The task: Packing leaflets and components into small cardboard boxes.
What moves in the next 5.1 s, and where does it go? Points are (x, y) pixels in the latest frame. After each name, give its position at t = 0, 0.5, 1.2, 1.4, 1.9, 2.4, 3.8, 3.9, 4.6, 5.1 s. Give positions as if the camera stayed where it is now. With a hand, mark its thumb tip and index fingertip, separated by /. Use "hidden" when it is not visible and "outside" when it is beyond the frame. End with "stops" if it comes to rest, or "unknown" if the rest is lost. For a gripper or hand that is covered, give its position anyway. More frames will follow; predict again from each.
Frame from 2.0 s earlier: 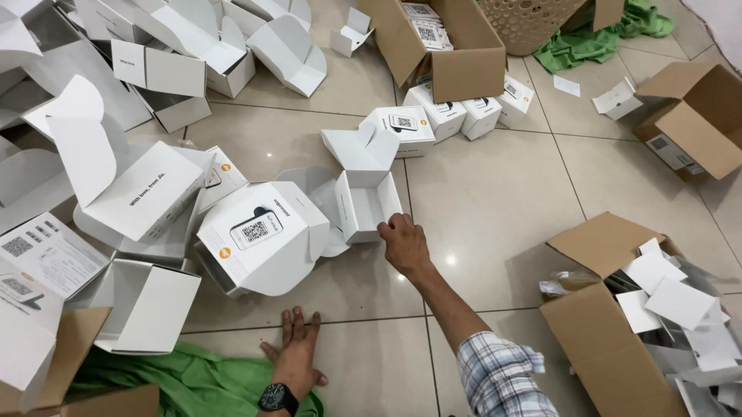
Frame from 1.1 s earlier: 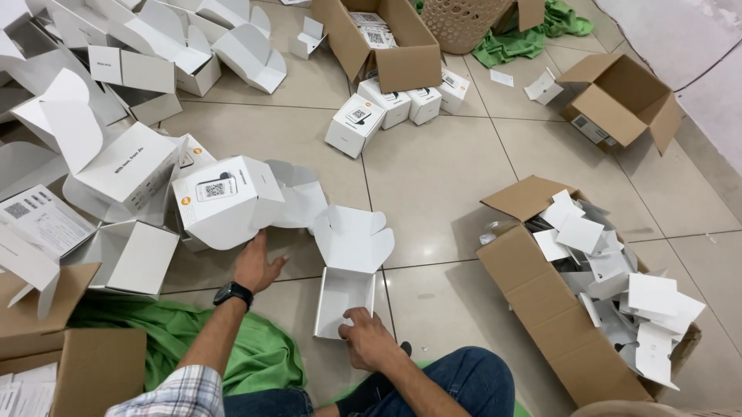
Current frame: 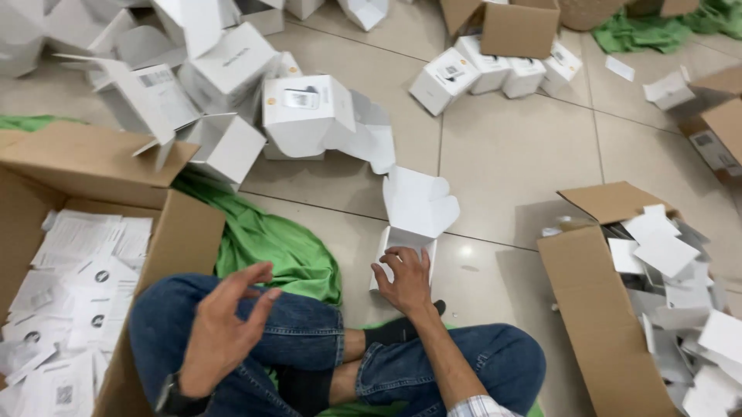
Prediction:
white QR code leaflet: hidden hidden hidden hidden (95, 313) (121, 304) (174, 262) (172, 264) (171, 258) (151, 293)
white Jio logo leaflet: hidden hidden hidden hidden hidden (32, 356) (80, 327) (61, 315) (91, 280) (117, 266)
left hand: (274, 292)/(265, 263) (98, 336)/(71, 327) (136, 331)/(109, 332) (133, 329)/(104, 326) (119, 325)/(107, 320) (86, 335)/(79, 316) (77, 327)/(57, 324) (52, 322)/(36, 323) (71, 279)/(72, 267) (123, 287)/(126, 259)
right hand: (375, 268)/(382, 261) (244, 285)/(246, 278) (237, 279)/(238, 274) (236, 277)/(235, 271) (226, 277)/(226, 273) (149, 294)/(149, 263) (199, 262)/(203, 248) (197, 263)/(200, 249) (184, 234)/(192, 221) (156, 275)/(157, 255)

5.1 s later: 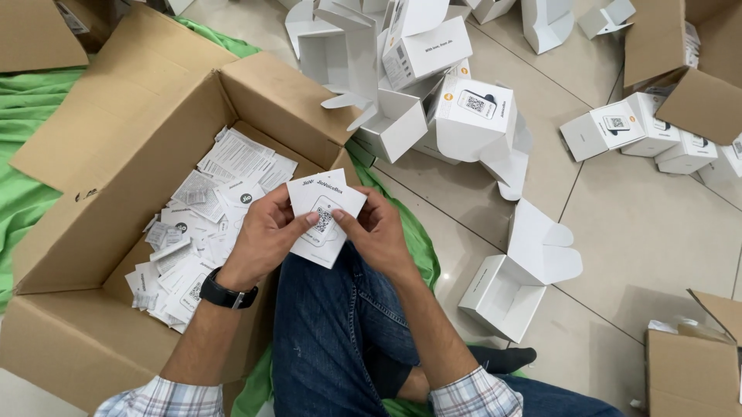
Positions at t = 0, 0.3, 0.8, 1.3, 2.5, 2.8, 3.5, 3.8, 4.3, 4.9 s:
white QR code leaflet: (327, 226) (343, 207) (353, 209) (416, 220) (476, 292) (476, 300) (482, 315) (485, 301) (494, 296) (495, 294)
white Jio logo leaflet: (315, 191) (353, 174) (369, 179) (453, 209) (525, 291) (521, 294) (509, 297) (511, 284) (523, 284) hidden
small clear plastic packet: hidden hidden (260, 213) (384, 226) (445, 283) (445, 280) (469, 302) (474, 282) (492, 291) (492, 290)
left hand: (315, 211)/(320, 188) (259, 197)/(252, 188) (267, 216)/(261, 209) (395, 226)/(395, 219) (466, 290)/(479, 277) (467, 284)/(472, 277) (492, 298)/(490, 296) (500, 286)/(490, 273) (514, 286)/(509, 281) (505, 300)/(516, 285)
right hand: (336, 212)/(339, 194) (363, 198)/(363, 195) (374, 206)/(374, 203) (444, 224)/(442, 221) (528, 307)/(526, 300) (528, 307)/(524, 295) (523, 301)/(529, 287) (519, 303)/(529, 288) (522, 309)/(525, 304) (517, 304)/(518, 301)

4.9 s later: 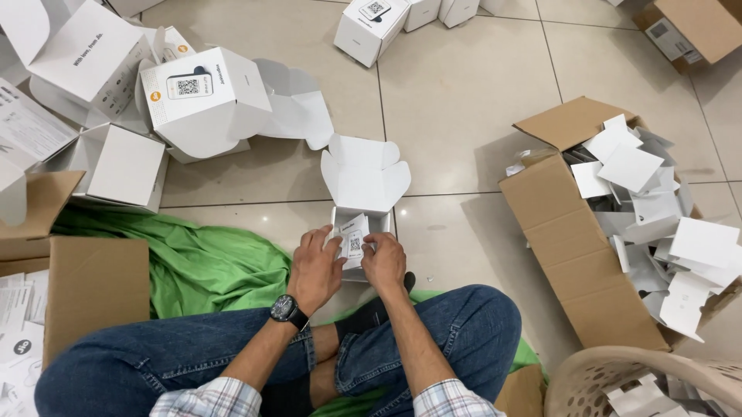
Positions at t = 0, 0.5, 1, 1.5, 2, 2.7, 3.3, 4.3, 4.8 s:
folded white cardboard insert: hidden hidden hidden hidden hidden hidden outside (459, 298) (474, 317)
folded white cardboard insert with cutout: hidden hidden hidden hidden hidden hidden outside (543, 306) (548, 300)
left hand: (339, 258)/(340, 238) (334, 271)/(329, 249) (335, 276)/(336, 253) (326, 277)/(330, 259) (355, 269)/(347, 247) (595, 389)/(602, 369) (601, 382)/(603, 363) (458, 295)/(445, 249) (467, 302)/(477, 264)
right hand: (365, 246)/(367, 241) (356, 257)/(358, 244) (348, 268)/(353, 237) (338, 261)/(347, 236) (437, 303)/(448, 286) outside outside (454, 361)/(453, 367) (514, 328)/(546, 288)

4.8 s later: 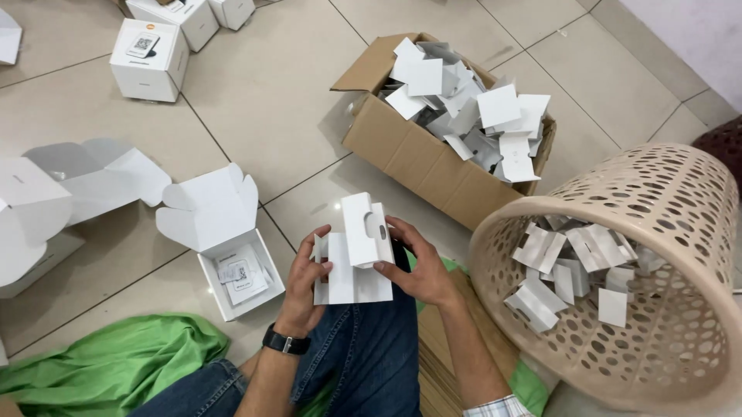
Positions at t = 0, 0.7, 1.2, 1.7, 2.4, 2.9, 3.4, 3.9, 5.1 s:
folded white cardboard insert: (345, 276) (481, 288) (414, 260) (242, 278) (237, 283) (229, 290) (231, 289) (229, 285) (229, 263)
folded white cardboard insert with cutout: (368, 231) (549, 277) (582, 296) hidden hidden hidden hidden hidden hidden
left hand: (328, 268)/(328, 229) (478, 280)/(471, 240) (420, 266)/(389, 209) (224, 316)/(238, 298) (217, 310)/(186, 284) (201, 303)/(197, 303) (225, 317)/(204, 300) (228, 322)/(210, 305) (246, 313)/(239, 297)
right hand: (376, 265)/(387, 216) (555, 294)/(544, 288) (476, 249)/(457, 241) (246, 254)/(238, 253) (227, 260)/(216, 252) (218, 291)/(205, 263) (225, 280)/(214, 262) (230, 282)/(213, 252) (424, 190)/(438, 167)

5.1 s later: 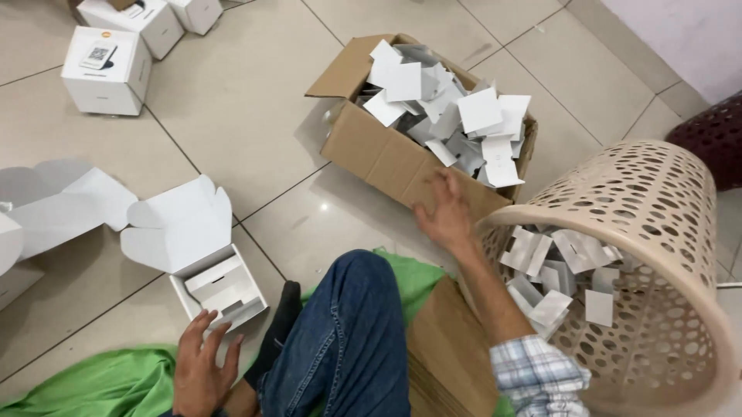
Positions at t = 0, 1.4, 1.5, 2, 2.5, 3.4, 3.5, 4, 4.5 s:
white cardboard cover insert with hole: (500, 161) (453, 88) (376, 132) (181, 329) (199, 329) (201, 326) (202, 322) (212, 299) (223, 297)
left hand: (237, 340)/(228, 324) (222, 335)/(209, 327) (215, 338)/(200, 328) (185, 350)/(164, 324) (177, 344)/(167, 328) (141, 351)/(162, 324) (136, 348)/(161, 320) (200, 336)/(162, 291) (203, 334)/(167, 289)
right hand: (416, 202)/(429, 178) (464, 123)/(479, 68) (387, 172)/(396, 127) (197, 367)/(147, 348) (198, 380)/(172, 310) (208, 371)/(201, 296) (210, 367)/(205, 294) (221, 333)/(226, 266) (230, 330)/(234, 268)

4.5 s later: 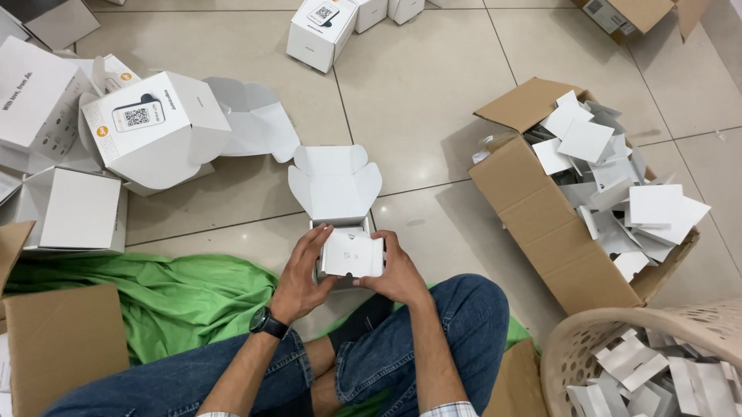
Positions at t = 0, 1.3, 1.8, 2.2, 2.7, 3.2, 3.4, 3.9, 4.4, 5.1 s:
white cardboard cover insert with hole: (352, 254) (337, 253) (337, 254) (334, 259) (329, 259) (332, 248) (332, 248) (328, 255) (327, 248) (333, 245)
left hand: (334, 278)/(329, 227) (304, 276)/(310, 227) (310, 280)/(315, 230) (321, 292)/(312, 236) (322, 298)/(317, 236) (311, 273)/(312, 239) (313, 272)/(314, 244) (307, 280)/(310, 252) (304, 283)/(300, 242) (311, 281)/(299, 241)
right hand: (356, 285)/(377, 234) (351, 281)/(362, 235) (363, 280)/(359, 236) (353, 288)/(352, 241) (347, 286)/(348, 248) (341, 271)/(349, 242) (341, 266)/(350, 241) (341, 282)/(345, 247) (339, 267)/(347, 240) (330, 258)/(359, 218)

